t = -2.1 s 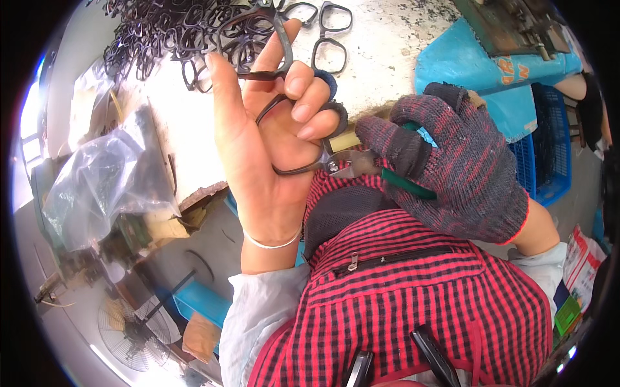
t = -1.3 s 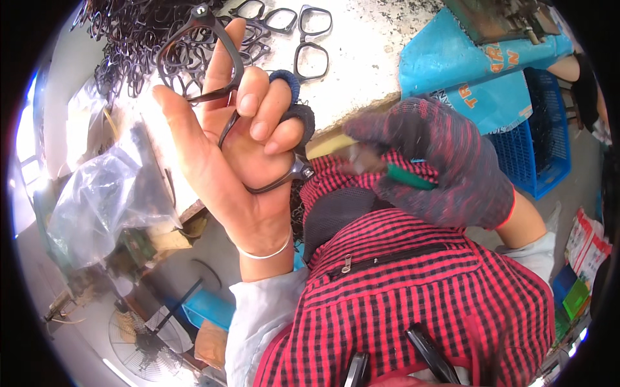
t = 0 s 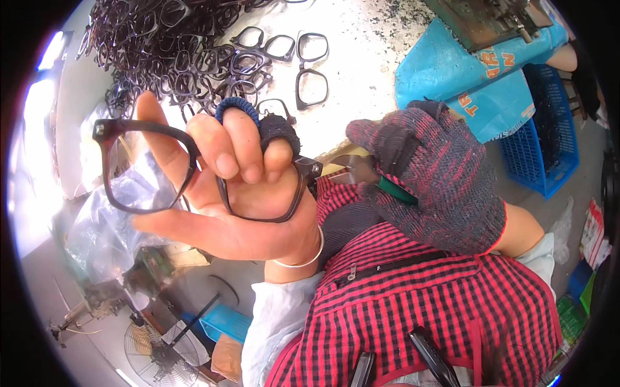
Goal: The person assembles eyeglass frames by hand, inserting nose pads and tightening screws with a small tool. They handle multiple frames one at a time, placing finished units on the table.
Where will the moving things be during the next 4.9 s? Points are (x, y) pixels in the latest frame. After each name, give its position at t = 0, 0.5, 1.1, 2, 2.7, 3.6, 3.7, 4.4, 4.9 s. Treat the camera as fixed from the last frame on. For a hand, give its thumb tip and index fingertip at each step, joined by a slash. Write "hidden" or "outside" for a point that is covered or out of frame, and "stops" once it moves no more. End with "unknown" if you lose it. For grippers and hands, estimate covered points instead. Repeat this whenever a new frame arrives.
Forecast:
green-handled cutting pliers: (378, 176) (365, 181) (427, 209) (347, 197) (339, 200) hidden hidden (351, 209) (428, 142)
dark eyeglass frame: (205, 163) (211, 176) (319, 189) (257, 134) (196, 191) (195, 258) (199, 274) (215, 217) hidden
left hand: (133, 229)/(149, 90) (145, 261)/(143, 118) (337, 178)/(335, 181) (194, 115)/(279, 53) (127, 220)/(151, 86) (166, 329)/(92, 195) (176, 346)/(86, 215) (154, 263)/(146, 141) (256, 130)/(257, 111)
right hand: (381, 192)/(362, 135) (365, 197)/(346, 158) (427, 238)/(418, 215) (383, 185)/(366, 163) (372, 202)/(348, 166) unknown

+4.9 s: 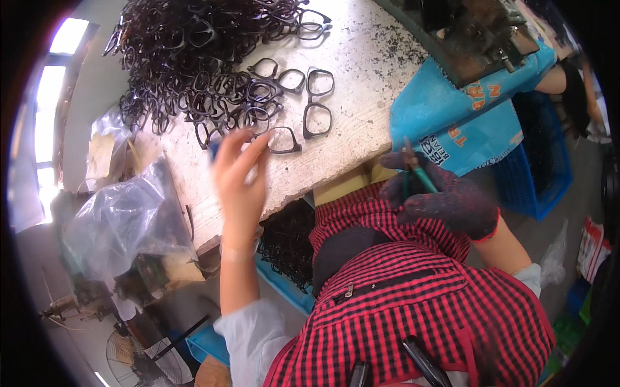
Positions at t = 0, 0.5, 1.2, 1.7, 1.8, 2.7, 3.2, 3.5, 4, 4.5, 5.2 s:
green-handled cutting pliers: (413, 168) (414, 186) (357, 213) (366, 217) (376, 202) (352, 217) (415, 212) (376, 222) (359, 209) (357, 210) (366, 223)
dark eyeglass frame: (314, 100) (255, 159) (282, 160) (287, 160) (261, 175) (237, 224) (312, 214) (278, 161) (287, 160) (271, 166) (229, 187)
left hand: (265, 156)/(267, 139) (229, 126)/(265, 94) (230, 129)/(306, 93) (220, 136)/(304, 86) (189, 172)/(262, 91) (167, 278)/(182, 133) (331, 207)/(323, 154) (208, 150)/(282, 102) (223, 142)/(292, 105) (200, 143)/(280, 96) (156, 225)/(192, 126)
right hand: (410, 209)/(388, 164) (405, 211)/(393, 170) (385, 213)/(361, 186) (375, 222)/(361, 195) (367, 238)/(353, 203) (354, 230)/(337, 193) (418, 241)/(383, 231) (371, 231)/(353, 195) (384, 210)/(357, 183) (378, 202)/(346, 174) (363, 227)/(338, 200)

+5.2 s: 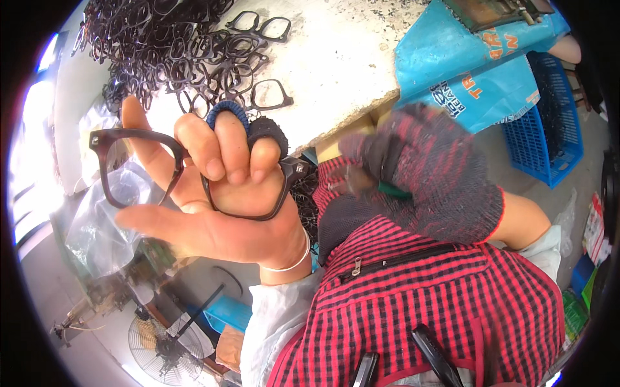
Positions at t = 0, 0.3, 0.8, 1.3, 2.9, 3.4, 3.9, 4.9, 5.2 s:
green-handled cutting pliers: (376, 186) (349, 165) (364, 194) (339, 163) (357, 179) (362, 189) (362, 190) (393, 159) (382, 156)
dark eyeglass frame: (194, 158) (192, 175) (196, 190) (204, 169) (254, 102) (208, 185) (213, 179) (275, 67) (269, 71)
left hand: (120, 219)/(137, 92) (126, 260)/(116, 116) (141, 269)/(122, 140) (138, 239)/(141, 124) (183, 90)/(252, 29) (140, 240)/(134, 95) (142, 233)/(136, 96) (219, 44)/(285, 18) (220, 44)/(292, 20)
right hand: (372, 192)/(340, 159) (373, 175)/(345, 135) (360, 201)/(335, 162) (371, 178)/(348, 149) (391, 185)/(360, 151) (370, 199)/(346, 156) (351, 201)/(330, 152) (401, 173)/(380, 121) (402, 161)/(372, 112)

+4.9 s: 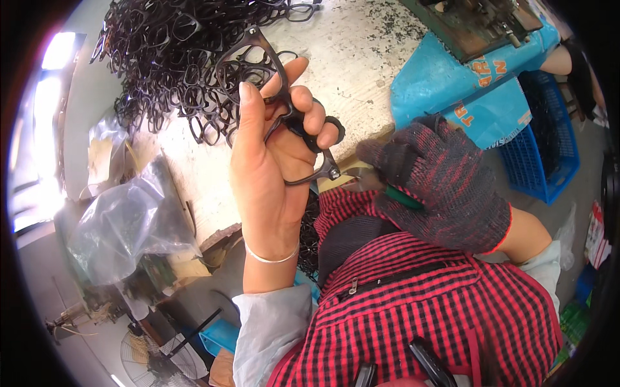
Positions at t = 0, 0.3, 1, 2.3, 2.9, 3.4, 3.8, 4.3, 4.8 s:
green-handled cutting pliers: (386, 187) (376, 184) (366, 190) (348, 187) (345, 193) (439, 123) (401, 159) (446, 129) (362, 192)
dark eyeglass frame: (285, 104) (280, 109) (269, 126) (208, 178) (241, 148) (269, 262) hidden hidden hidden
dark eyeglass frame: hidden hidden hidden hidden hidden hidden hidden (236, 67) (261, 137)
left hand: (238, 82)/(294, 60) (241, 83)/(300, 63) (187, 108)/(278, 57) (145, 249)/(167, 123) (173, 148)/(243, 84) (235, 250)/(237, 239) (239, 62)/(225, 74) (232, 64)/(242, 59) (252, 116)/(273, 81)
right hand: (394, 199)/(374, 153) (394, 188)/(367, 145) (390, 185)/(359, 147) (369, 201)/(348, 162) (375, 187)/(345, 158) (442, 131)/(396, 122) (396, 211)/(374, 145) (451, 148)/(418, 124) (377, 209)/(348, 159)

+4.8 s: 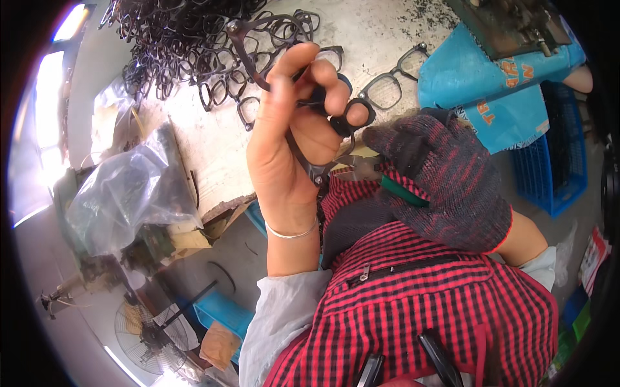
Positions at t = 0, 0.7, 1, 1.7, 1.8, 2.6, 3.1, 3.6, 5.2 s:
green-handled cutting pliers: (384, 176) (379, 184) (370, 200) (371, 197) (371, 190) (452, 199) (392, 182) (405, 191) (376, 168)
dark eyeglass frame: (283, 104) (275, 124) (221, 186) (231, 202) (236, 200) (342, 166) (283, 97) (318, 106) (236, 132)
left hand: (275, 80)/(302, 45) (201, 105)/(264, 101) (145, 235)/(230, 173) (158, 278)/(242, 179) (159, 276)/(243, 179) (375, 174)/(332, 124) (187, 94)/(300, 38) (251, 71)/(345, 57) (134, 193)/(214, 35)
right hand: (396, 196)/(374, 139) (394, 186)/(372, 154) (380, 207)/(359, 155) (383, 204)/(365, 168) (386, 204)/(368, 168) (452, 233)/(425, 204) (403, 188)/(385, 144) (408, 199)/(387, 159) (404, 173)/(383, 128)

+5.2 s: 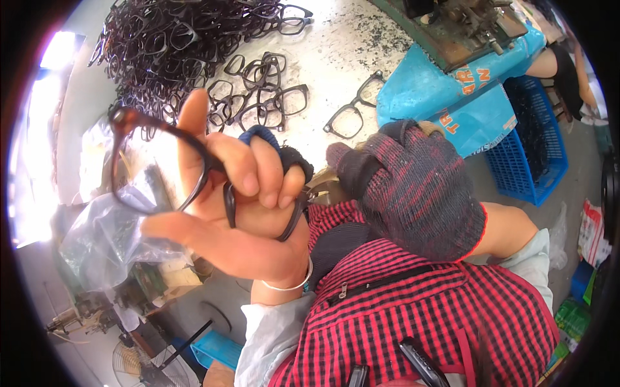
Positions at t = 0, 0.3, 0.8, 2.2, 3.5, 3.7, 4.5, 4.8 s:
green-handled cutting pliers: (341, 191) (512, 72) (461, 98) (354, 201) (353, 210) (418, 189) (360, 198) (366, 202)
dark eyeglass frame: (219, 169) (217, 201) hidden hidden hidden hidden hidden hidden
dark eyeglass frame: (356, 103) (356, 103) (360, 91) (276, 130) (235, 203) (331, 129) (271, 131) (284, 138)
left hand: (138, 220)/(197, 90) (168, 208)/(216, 160) (353, 115)/(362, 100) (228, 112)/(283, 68) (174, 255)/(169, 126) (329, 177)/(265, 130) (211, 110)/(289, 83) (236, 107)/(307, 92)
right hand: (368, 192)/(343, 154) (538, 71)/(467, 31) (481, 124)/(427, 87) (375, 203)/(357, 168) (352, 224)/(340, 190) (411, 225)/(391, 200) (381, 200)/(348, 162) (377, 210)/(349, 171)

